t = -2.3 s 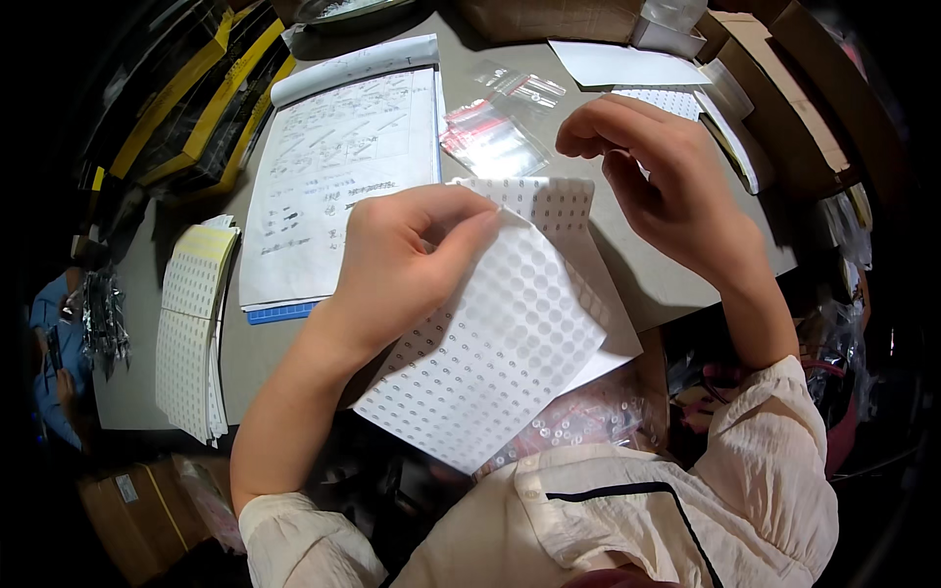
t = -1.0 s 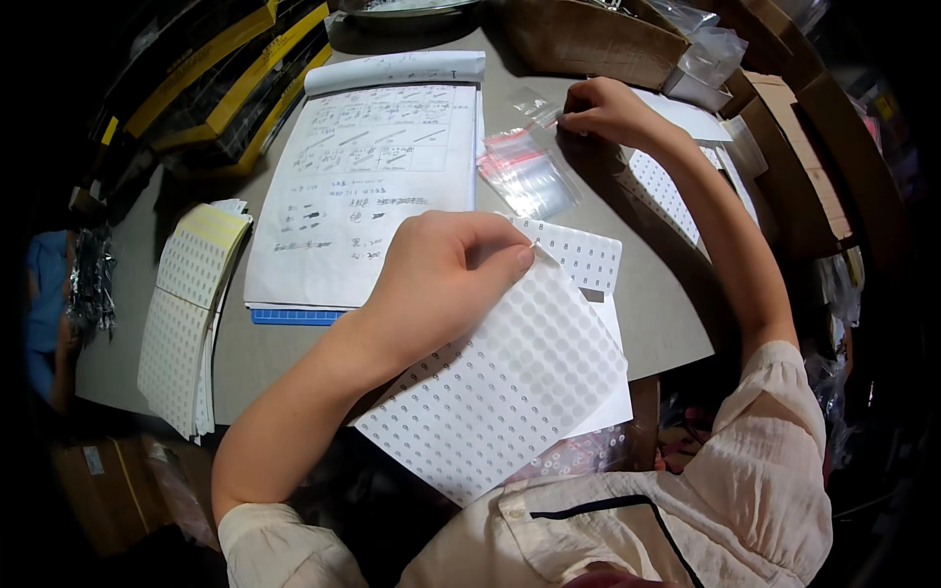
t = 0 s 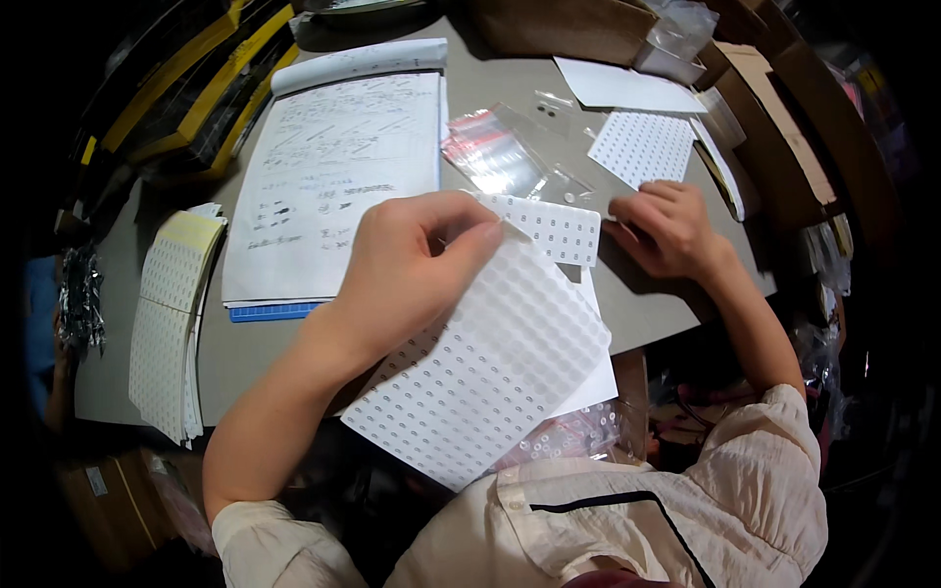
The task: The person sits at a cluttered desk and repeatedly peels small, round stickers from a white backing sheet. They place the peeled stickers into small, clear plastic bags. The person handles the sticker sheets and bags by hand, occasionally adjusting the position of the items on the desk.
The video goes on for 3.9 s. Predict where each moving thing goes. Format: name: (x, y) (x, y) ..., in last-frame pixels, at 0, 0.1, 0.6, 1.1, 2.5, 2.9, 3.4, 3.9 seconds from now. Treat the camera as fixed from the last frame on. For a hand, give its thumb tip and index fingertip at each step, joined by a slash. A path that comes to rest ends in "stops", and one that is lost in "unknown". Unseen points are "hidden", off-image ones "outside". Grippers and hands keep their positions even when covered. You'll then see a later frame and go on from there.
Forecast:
white sticker sheet printed with 6s: (478, 360) (479, 363) (473, 378) (478, 371) (498, 326) (497, 330) (491, 339) (492, 389)
white sticker sheet printed with 8s: (576, 272) (579, 278) (582, 309) (585, 298) (556, 210) (563, 224) (569, 242) (582, 327)
white sticker sheet with small printed numbers: (643, 148) (643, 148) (643, 148) (643, 148) (646, 154) (605, 108) (678, 58) (678, 58)
plain white backing sheet: (628, 87) (628, 87) (628, 87) (628, 87) (628, 87) (629, 73) (595, 53) (595, 53)
small clear zip bag with washers: (553, 110) (553, 110) (553, 110) (556, 106) hidden (640, 167) stops
small clear zip bag with washers: (563, 188) (563, 188) (541, 191) (590, 198) hidden hidden hidden (598, 255)
left hand: (496, 236)/(489, 237) (496, 243)/(489, 242) (512, 280)/(507, 276) (506, 264)/(503, 263) (454, 194)/(457, 205) (466, 204)/(467, 210) (481, 213)/(481, 225) (511, 291)/(508, 291)
right hand: (620, 215)/(624, 204) (640, 235)/(643, 218) (553, 187)/(555, 167) (559, 140)/(562, 113) (690, 141)/(689, 155) (665, 107)/(642, 96) (585, 100)/(578, 66) (608, 256)/(593, 201)

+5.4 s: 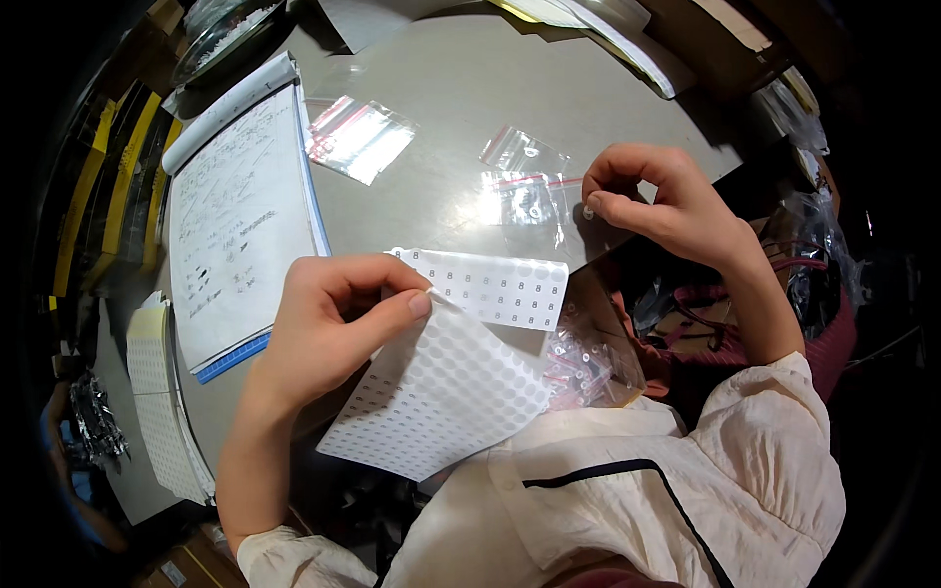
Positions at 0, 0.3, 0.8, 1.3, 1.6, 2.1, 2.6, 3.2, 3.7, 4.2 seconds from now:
white sticker sheet printed with 6s: (438, 385) (436, 383) (430, 383) (427, 380) (431, 380) (433, 398) (441, 392) (426, 368) (345, 293) (162, 347)
white sticker sheet printed with 8s: (503, 306) (501, 307) (497, 302) (504, 302) (513, 293) (539, 333) (535, 333) (488, 265) (413, 139) (315, 142)
small clear zip bag with washers: (522, 154) (522, 154) (515, 152) (497, 150) (498, 137) (498, 111) stops
small clear zip bag with washers: (518, 203) (518, 203) (518, 203) (518, 203) hidden hidden hidden hidden hidden (472, 226)
small clear zip bag with washers: (576, 203) (570, 205) hidden hidden hidden (562, 171) stops
left hand: (422, 305)/(423, 300) (421, 308)/(422, 303) (423, 306)/(424, 301) (425, 308)/(426, 304) (425, 301)/(425, 297) (430, 310)/(431, 308) (417, 305)/(417, 309) (374, 262)/(391, 261) (199, 199)/(219, 177) (152, 185)/(170, 172)
right hand: (598, 199)/(593, 193) (596, 223)/(596, 212) (570, 160)/(574, 141) (521, 159)/(511, 135) (468, 198)/(466, 160) (429, 250)/(414, 226) (439, 252)/(415, 234) (492, 166)/(471, 138) (505, 187)/(493, 176) (473, 204)/(448, 186)

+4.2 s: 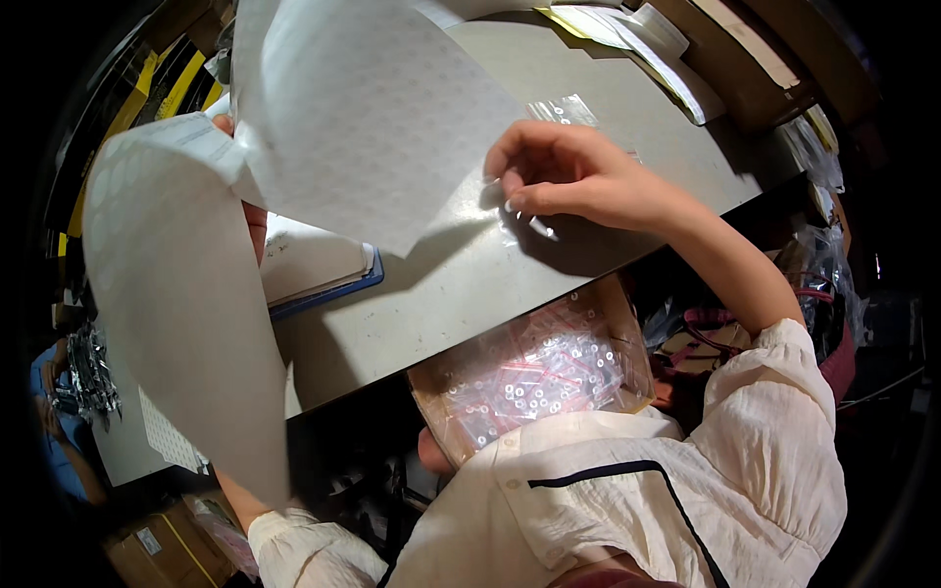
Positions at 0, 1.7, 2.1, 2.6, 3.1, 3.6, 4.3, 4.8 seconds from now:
white sticker sheet printed with 6s: (184, 294) (205, 280) (205, 277) (209, 289) (214, 276) (198, 283) (182, 298) (348, 238)
white sticker sheet printed with 8s: (375, 118) (372, 114) (384, 120) (388, 129) (416, 151) (367, 115) (359, 160) (391, 92)
small clear zip bag with washers: (522, 218) (490, 220) (488, 230) (488, 230) (488, 230) (488, 230) hidden hidden
small clear zip bag with washers: (618, 176) (618, 176) (584, 191) (556, 204) (553, 204) (573, 207) hidden hidden
left hand: (203, 128)/(223, 120) (214, 118)/(240, 108) (217, 112)/(243, 103) (220, 110)/(246, 101) (220, 98)/(246, 89) (229, 101)/(256, 90) (195, 133)/(224, 118) (284, 122)/(295, 113)
right hand: (522, 199)/(499, 179) (572, 234)/(498, 207) (567, 227)/(505, 154) (573, 203)/(563, 187) (560, 209)/(584, 193) (582, 131)/(566, 92) (662, 287)/(571, 309) (395, 50)/(380, 113)

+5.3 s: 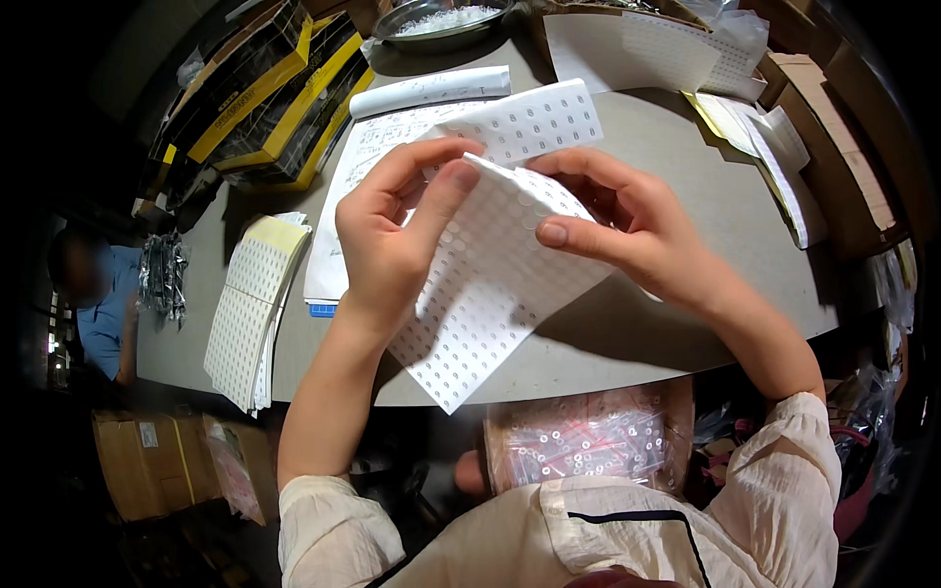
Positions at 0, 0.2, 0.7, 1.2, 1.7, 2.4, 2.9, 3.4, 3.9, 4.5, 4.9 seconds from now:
white sticker sheet printed with 6s: (482, 272) (482, 263) (492, 299) (511, 304) (516, 309) (515, 321) (515, 321) (507, 320) (510, 322) (504, 315) (496, 298)
white sticker sheet printed with 8s: (541, 135) (548, 132) (580, 292) (596, 303) (579, 151) (568, 175) (589, 184) (578, 170) (579, 168) (600, 292) (594, 274)
left hand: (463, 167)/(472, 156) (446, 159)/(471, 157) (487, 193)/(500, 194) (504, 221)/(515, 197) (500, 208)/(515, 181) (479, 181)/(504, 186) (494, 204)/(505, 213) (494, 205)/(504, 194) (506, 214)/(506, 202) (509, 219)/(505, 203) (497, 210)/(486, 199)
right hand: (546, 235)/(529, 184) (548, 238)/(545, 163) (538, 236)/(536, 157) (536, 238)/(538, 151) (544, 248)/(532, 173) (548, 261)/(512, 190) (543, 247)/(520, 174) (547, 239)/(524, 195) (544, 238)/(537, 207) (545, 237)/(543, 202) (551, 217)/(552, 197)

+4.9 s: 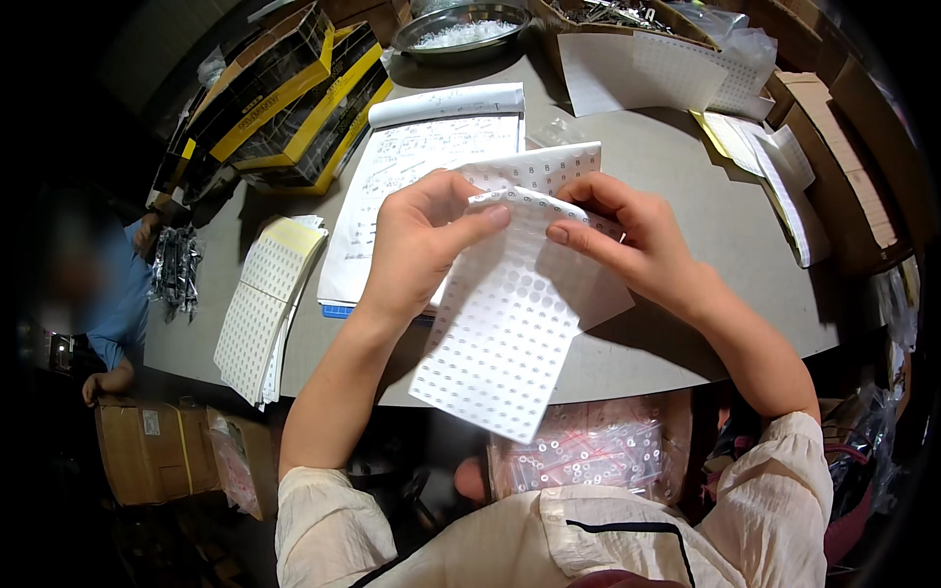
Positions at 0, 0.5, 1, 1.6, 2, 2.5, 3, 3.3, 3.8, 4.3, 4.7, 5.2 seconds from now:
white sticker sheet printed with 6s: (504, 306) (506, 299) (493, 298) (500, 303) (503, 318) (497, 316) (489, 318) (490, 321) (484, 312) (493, 328) (494, 312) (471, 267)
white sticker sheet printed with 8s: (598, 287) (600, 283) (591, 277) (593, 303) (593, 318) (581, 321) (570, 322) (569, 329) (562, 326) (566, 344) (575, 321) (564, 251)
small clear zip bag: (557, 134) (557, 134) (557, 134) (557, 134) (557, 134) (557, 134) (557, 134) (557, 134) (557, 134) (609, 148) (640, 166) (646, 212)
left hand: (509, 222)/(499, 211) (503, 211)/(502, 188) (500, 208)/(499, 183) (497, 221)/(500, 190) (514, 234)/(521, 202) (500, 228)/(503, 205) (502, 233)/(506, 218) (504, 237)/(509, 222) (509, 222)/(508, 213) (524, 238)/(524, 226) (510, 217)/(516, 204) (452, 165)/(455, 155)
right hand: (560, 231)/(561, 211) (569, 216)/(568, 216) (594, 182)/(594, 186) (593, 195)/(583, 178) (581, 206)/(579, 204) (582, 212)/(586, 208) (597, 206)/(588, 182) (593, 210)/(584, 195) (584, 134)/(579, 124) (626, 135)/(624, 133) (645, 129)/(643, 128) (648, 197)/(652, 200)

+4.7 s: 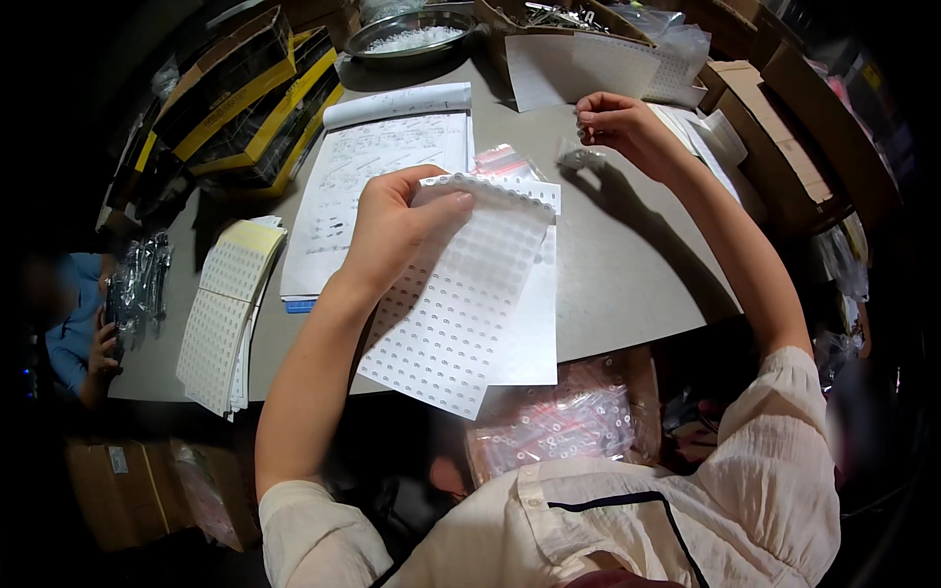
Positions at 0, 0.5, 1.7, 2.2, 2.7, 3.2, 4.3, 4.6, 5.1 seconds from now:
white sticker sheet printed with 6s: (456, 294) (432, 252) (442, 265) (441, 303) (453, 303) (452, 306) stops
white sticker sheet printed with 8s: (534, 294) (518, 230) (522, 260) (509, 319) (526, 315) (528, 311) (526, 318) stops
small clear zip bag: (581, 153) (589, 192) (555, 184) (557, 186) hidden hidden hidden hidden hidden
left hand: (466, 202)/(470, 192) (413, 156)/(413, 148) (437, 175)/(438, 167) (468, 220)/(465, 215) (478, 216)/(474, 215) (477, 224)/(474, 217) (481, 227)/(478, 224) stops
right hand: (585, 120)/(582, 120) (590, 180)/(593, 183) (570, 184)/(572, 168) (585, 193)/(568, 181) (564, 176)/(544, 152) (530, 208)/(527, 194) (561, 153)/(564, 144) (561, 142)/(571, 131) (556, 159)/(550, 145)

